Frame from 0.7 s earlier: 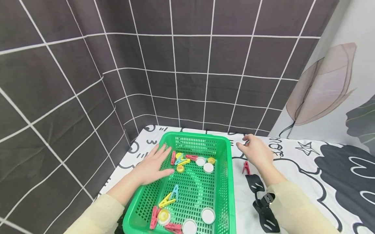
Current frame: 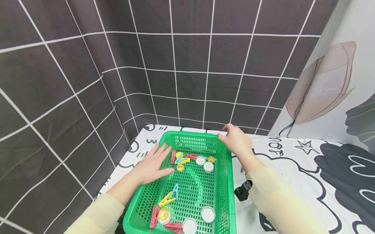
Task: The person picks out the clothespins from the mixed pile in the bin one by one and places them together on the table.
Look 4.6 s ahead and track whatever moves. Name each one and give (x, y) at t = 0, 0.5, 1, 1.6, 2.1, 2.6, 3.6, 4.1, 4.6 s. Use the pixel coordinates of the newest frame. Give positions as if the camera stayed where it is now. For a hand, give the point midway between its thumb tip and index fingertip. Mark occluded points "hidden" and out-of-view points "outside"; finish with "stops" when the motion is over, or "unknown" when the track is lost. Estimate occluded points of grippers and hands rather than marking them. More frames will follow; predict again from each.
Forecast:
right hand: (225, 132) (223, 129) (205, 130) (189, 146) (181, 162) (181, 179) (177, 192) (172, 201) (170, 197)

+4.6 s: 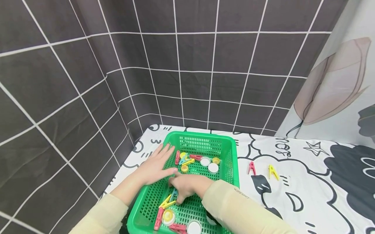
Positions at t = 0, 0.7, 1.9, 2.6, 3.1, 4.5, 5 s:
blue clothespin: (175, 194) (175, 185) (200, 149) (217, 145) (236, 145) (294, 172) (294, 176)
right hand: (174, 198) (176, 188) (203, 151) (221, 147) (241, 145) (295, 172) (298, 177)

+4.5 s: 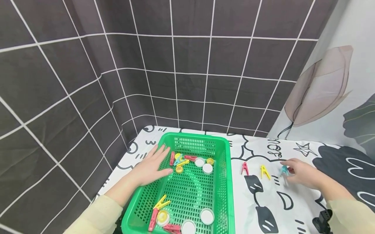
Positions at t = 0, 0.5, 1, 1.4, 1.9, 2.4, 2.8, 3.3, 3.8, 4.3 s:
right hand: (286, 171) (289, 177) (290, 178) (290, 175) (273, 160) (251, 150) (234, 146) (221, 141) (206, 140) (191, 147)

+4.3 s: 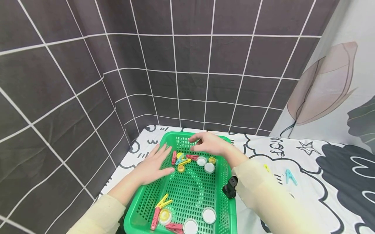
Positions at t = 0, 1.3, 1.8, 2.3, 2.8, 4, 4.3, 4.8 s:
yellow clothespin: (163, 201) (163, 201) (163, 201) (163, 201) (164, 201) (181, 166) (182, 162) (191, 156)
right hand: (192, 146) (173, 188) (169, 198) (169, 201) (169, 201) (187, 167) (190, 163) (199, 157)

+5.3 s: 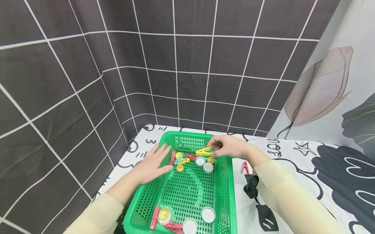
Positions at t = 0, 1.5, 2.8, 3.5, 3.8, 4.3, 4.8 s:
yellow clothespin: (204, 152) (252, 147) (261, 165) (257, 171) (253, 174) (250, 177) (249, 181)
right hand: (213, 154) (260, 151) (268, 169) (264, 178) (260, 181) (256, 185) (254, 189)

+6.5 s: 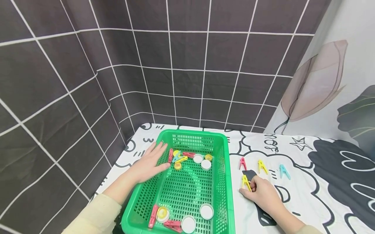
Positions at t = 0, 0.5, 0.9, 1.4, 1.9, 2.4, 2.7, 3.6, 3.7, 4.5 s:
right hand: (248, 190) (250, 182) (245, 167) (230, 156) (209, 146) (202, 143) (191, 147) (175, 185) (175, 189) (175, 211)

